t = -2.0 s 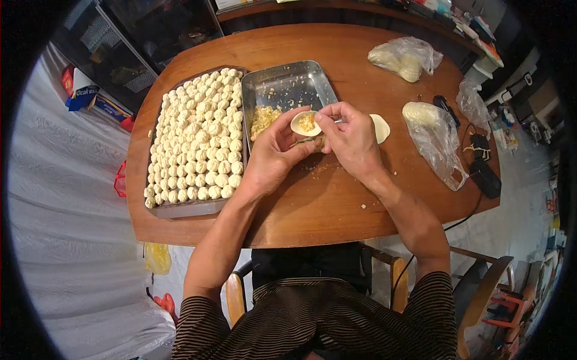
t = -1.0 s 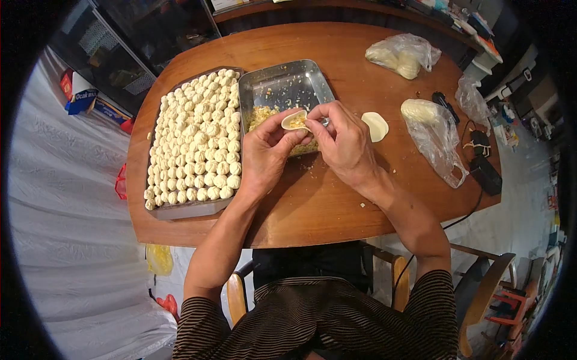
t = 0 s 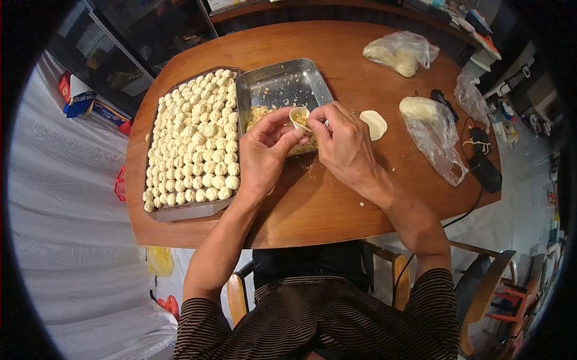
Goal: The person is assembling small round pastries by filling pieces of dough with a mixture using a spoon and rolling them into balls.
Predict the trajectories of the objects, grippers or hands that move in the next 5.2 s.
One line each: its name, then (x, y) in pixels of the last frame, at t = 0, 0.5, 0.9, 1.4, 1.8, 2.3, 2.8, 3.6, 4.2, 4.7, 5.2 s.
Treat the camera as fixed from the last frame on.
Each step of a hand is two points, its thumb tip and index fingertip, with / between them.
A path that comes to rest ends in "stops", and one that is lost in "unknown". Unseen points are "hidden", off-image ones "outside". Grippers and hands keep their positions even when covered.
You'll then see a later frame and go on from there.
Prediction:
left hand: (300, 129)/(297, 110) (299, 131)/(298, 111) (300, 132)/(300, 112) (285, 126)/(283, 110) (301, 136)/(296, 112) (296, 129)/(288, 104) (297, 129)/(296, 111) (294, 127)/(294, 113) (295, 129)/(297, 113) (291, 126)/(291, 114) (298, 133)/(294, 111)

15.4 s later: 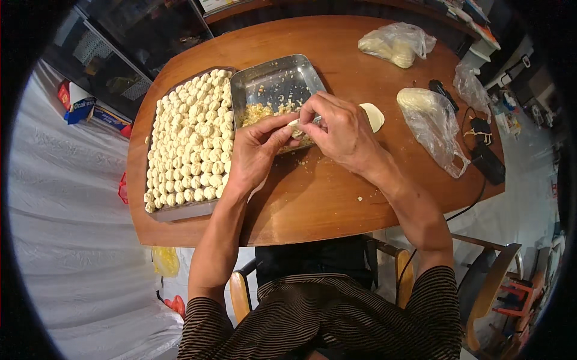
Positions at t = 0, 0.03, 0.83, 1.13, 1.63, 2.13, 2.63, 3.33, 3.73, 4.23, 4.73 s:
filled dough pastry: (296, 127) (296, 127) (290, 120) (290, 115) (298, 114) (272, 106) (132, 175) (149, 185) (153, 182) (153, 183) hidden
left hand: (291, 128)/(297, 114) (292, 129)/(298, 114) (289, 129)/(290, 108) (288, 123)/(287, 104) (296, 124)/(297, 104) (273, 116)/(271, 98) (135, 177)/(131, 164) (149, 190)/(144, 179) (150, 186)/(148, 182) (145, 181)/(142, 178) (146, 188)/(146, 180)
right hand: (306, 122)/(311, 117) (306, 122)/(312, 117) (311, 106)/(313, 101) (307, 119)/(303, 105) (307, 118)/(301, 107) (315, 108)/(308, 99) (312, 111)/(305, 105) (312, 113)/(306, 107) stops

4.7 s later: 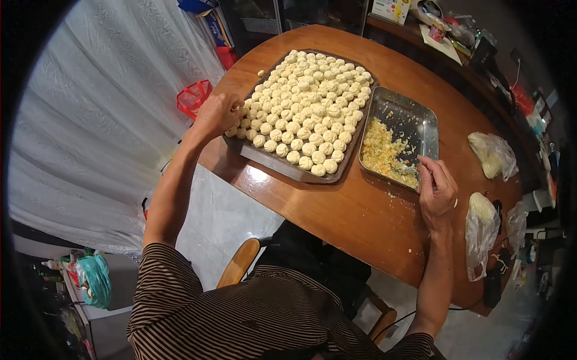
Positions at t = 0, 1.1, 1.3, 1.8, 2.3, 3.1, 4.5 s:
flat round dough wrapper: hidden (448, 196) (447, 195) (453, 188) (426, 162) (406, 130) (395, 115)
metal spoon: (411, 169) (411, 169) (411, 169) (411, 169) (411, 169) (411, 169) (419, 143)
left hand: (234, 111)/(238, 104) (428, 194)/(442, 183) (423, 196)/(438, 188) (427, 201)/(440, 191) (413, 141)/(430, 161) (407, 137)/(405, 116) (391, 106)/(392, 106)
right hand: (423, 167)/(422, 159) (450, 192)/(455, 189) (445, 193)/(453, 193) (453, 184)/(459, 188) (425, 174)/(431, 160) (439, 166)/(445, 172) (433, 146)/(428, 143)

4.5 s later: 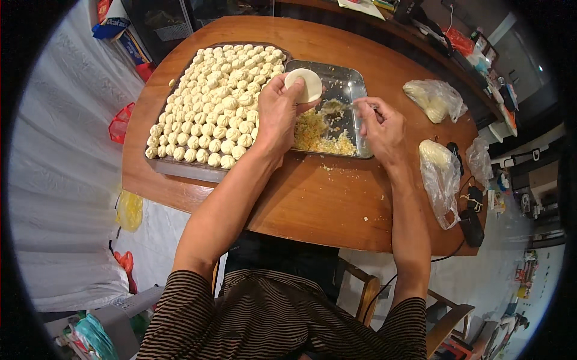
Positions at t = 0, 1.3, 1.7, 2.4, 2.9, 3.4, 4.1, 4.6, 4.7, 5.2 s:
flat round dough wrapper: (304, 85) (306, 89) (307, 90) (315, 99) (325, 108) (322, 106) (310, 95) (311, 97) (313, 99) (323, 109)
metal spoon: (347, 106) (356, 120) (361, 127) (371, 114) (378, 115) (387, 106) (367, 123) (377, 116) (384, 111) (387, 119)
left hand: (302, 77)/(305, 76) (306, 80)/(309, 81) (306, 81)/(308, 82) (311, 91)/(318, 92) (330, 103)/(333, 103) (324, 105)/(327, 102) (310, 93)/(314, 89) (300, 80)/(314, 89) (303, 80)/(316, 92) (328, 102)/(330, 103)
right hand: (361, 105)/(355, 104) (360, 113)/(354, 114) (365, 112)/(358, 117) (392, 103)/(382, 104) (377, 111)/(371, 109) (390, 106)/(383, 104) (368, 110)/(362, 116) (388, 104)/(378, 108) (395, 102)/(385, 104) (376, 111)/(372, 110)

